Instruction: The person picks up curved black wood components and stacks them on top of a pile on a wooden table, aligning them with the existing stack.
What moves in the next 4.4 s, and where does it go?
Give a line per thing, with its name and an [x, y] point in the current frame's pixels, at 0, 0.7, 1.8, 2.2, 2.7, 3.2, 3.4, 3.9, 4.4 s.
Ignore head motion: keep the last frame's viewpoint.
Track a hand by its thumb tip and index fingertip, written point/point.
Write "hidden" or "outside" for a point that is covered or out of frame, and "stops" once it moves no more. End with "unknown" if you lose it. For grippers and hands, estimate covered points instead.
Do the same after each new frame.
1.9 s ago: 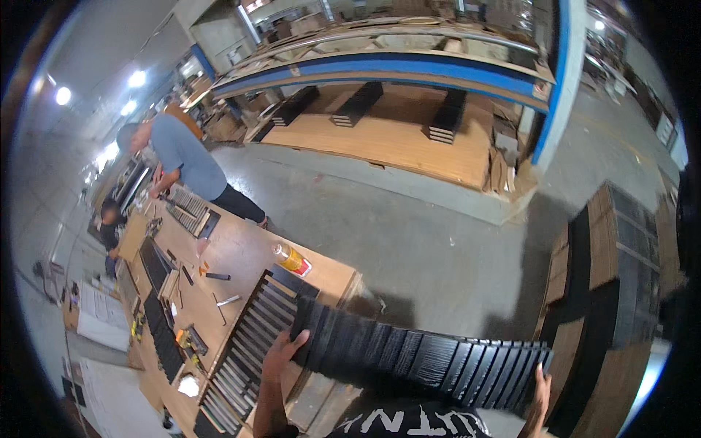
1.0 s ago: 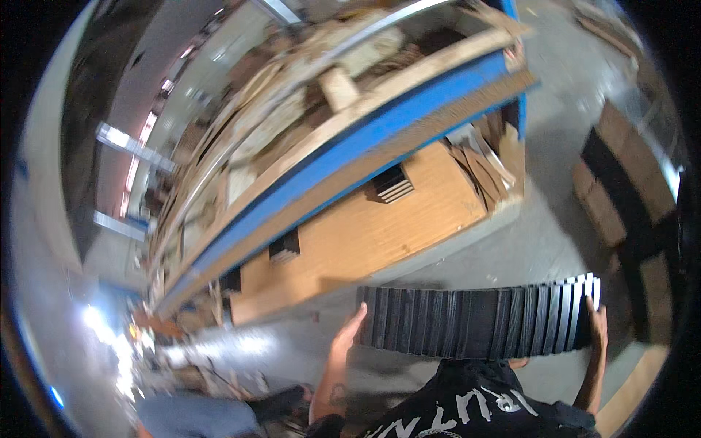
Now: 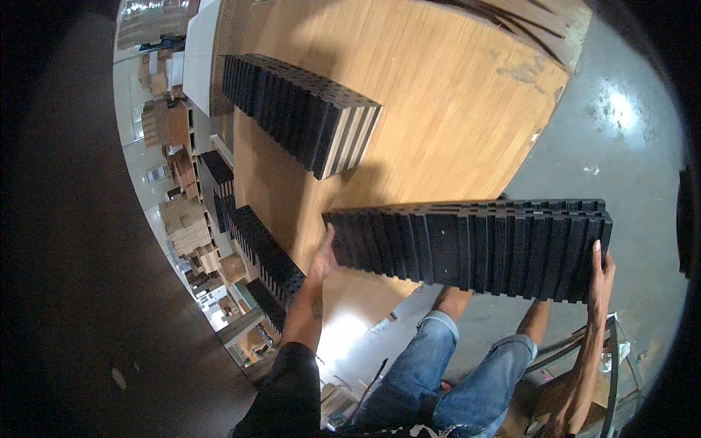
black slatted wood panel: [458, 251] [425, 236] [349, 271] [338, 196] [320, 189] [267, 150] [256, 144] [265, 126] [269, 125]
bunch of black slatted panels: [460, 210] [423, 218] stops
left hand: [330, 224]/[340, 227] [304, 210]/[312, 211] [200, 241]/[211, 222] [189, 189]/[211, 167] [236, 178]/[251, 166] [214, 144]/[227, 134] [209, 130]/[219, 126] [218, 111]/[230, 115] [216, 116]/[227, 119]
right hand: [597, 242]/[592, 241] [559, 249]/[568, 242] [565, 321]/[559, 302] [563, 315]/[574, 291] [516, 309]/[534, 272] [340, 219]/[349, 162] [297, 181]/[309, 129] [296, 160]/[309, 128] [288, 144]/[304, 144]

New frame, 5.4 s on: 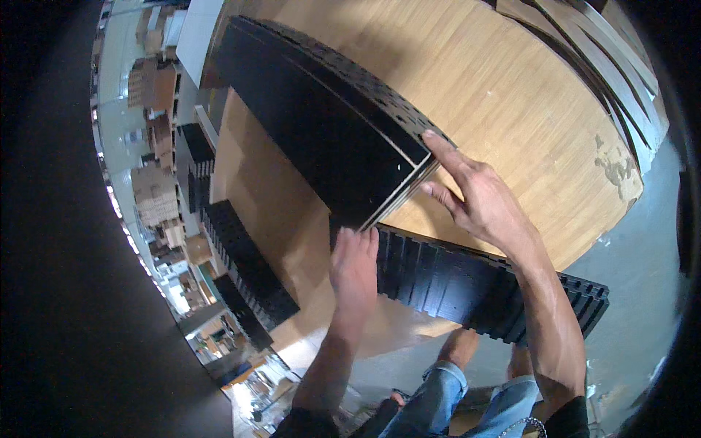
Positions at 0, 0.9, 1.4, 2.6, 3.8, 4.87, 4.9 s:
black slatted wood panel: [320, 126] [378, 164] [362, 156] [332, 151] [325, 136] [308, 113] [308, 114]
left hand: [344, 234]/[360, 222] [374, 217]/[356, 211] [376, 216]/[358, 209] [360, 213]/[338, 199] [356, 211]/[333, 204] [308, 177]/[300, 161] [309, 177]/[300, 160]
right hand: [433, 185]/[432, 140] [445, 143]/[438, 118] [447, 142]/[437, 109] [430, 131]/[413, 107] [426, 131]/[420, 116] [379, 136]/[368, 97] [379, 136]/[367, 97]

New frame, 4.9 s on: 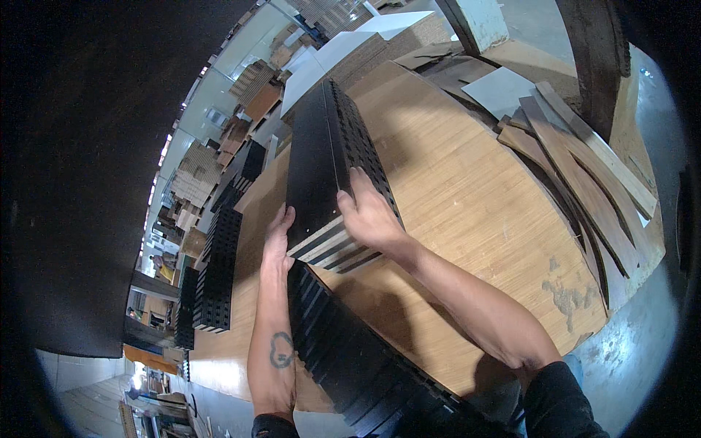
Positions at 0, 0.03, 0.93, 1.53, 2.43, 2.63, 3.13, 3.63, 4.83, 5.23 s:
left hand: [293, 208]/[298, 199] [293, 208]/[298, 198] [295, 211]/[294, 201] [291, 256]/[294, 243] [296, 258]/[293, 250] [297, 256]/[296, 248] [298, 255]/[297, 245] [299, 253]/[296, 241] [294, 186]/[304, 176] [272, 196]/[298, 188]
right hand: [344, 193]/[357, 170] [343, 193]/[356, 170] [349, 198]/[357, 174] [354, 213]/[361, 186] [366, 216]/[366, 200] [366, 215]/[367, 199] [367, 213]/[369, 199] [371, 210]/[370, 198] [338, 173]/[356, 147] [328, 167]/[349, 146]

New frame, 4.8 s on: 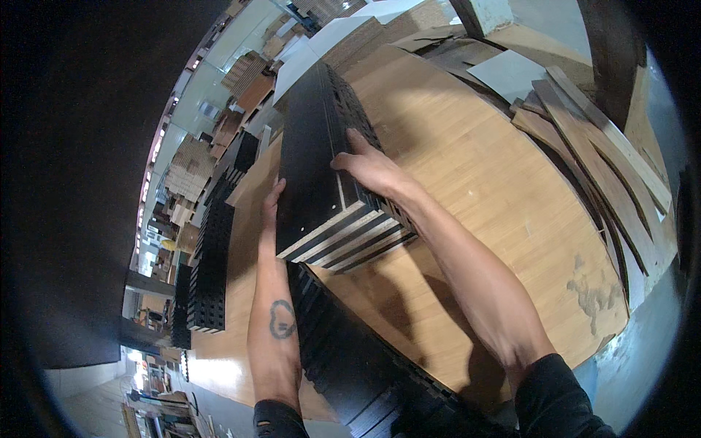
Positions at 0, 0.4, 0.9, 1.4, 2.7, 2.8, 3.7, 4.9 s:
left hand: [284, 177]/[296, 165] [260, 189]/[290, 180] [269, 185]/[297, 177] [290, 217]/[304, 209] [308, 258]/[316, 259] [307, 260]/[315, 259] [302, 258]/[308, 249] [291, 265]/[287, 248]
right hand: [335, 161]/[354, 131] [323, 153]/[346, 131] [322, 151]/[346, 131] [354, 141]/[365, 142] [383, 215]/[383, 185] [381, 217]/[381, 188] [376, 211]/[380, 191] [376, 216]/[373, 189]

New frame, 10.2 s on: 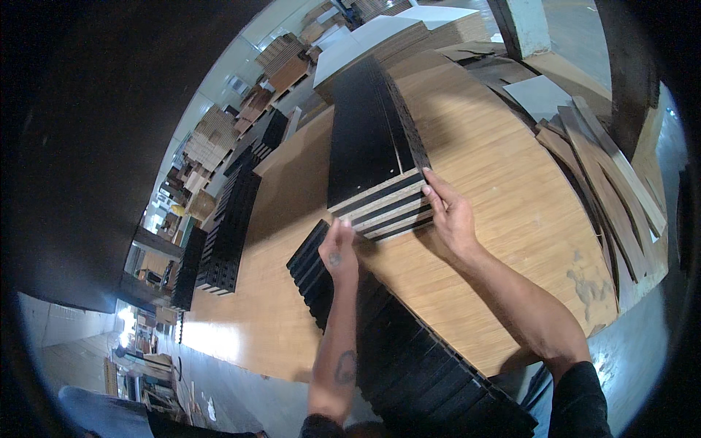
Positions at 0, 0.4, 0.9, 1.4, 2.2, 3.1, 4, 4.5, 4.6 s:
bunch of black slatted panels: [396, 348] [396, 348] [396, 348] [396, 348] [396, 348] [396, 348] [379, 350] [288, 289] [272, 294]
left hand: [346, 225]/[341, 218] [347, 224]/[340, 214] [347, 224]/[342, 217] [347, 223]/[344, 217] [349, 218]/[360, 229] [345, 273]/[326, 262] [399, 410]/[410, 393] [271, 311]/[284, 312] [266, 314]/[280, 317]
right hand: [427, 190]/[427, 173] [427, 187]/[428, 180] [428, 187]/[428, 177] [429, 189]/[426, 176] [418, 221]/[439, 189] [425, 211]/[431, 185] [434, 364]/[447, 324] [289, 287]/[312, 266] [292, 297]/[312, 272]

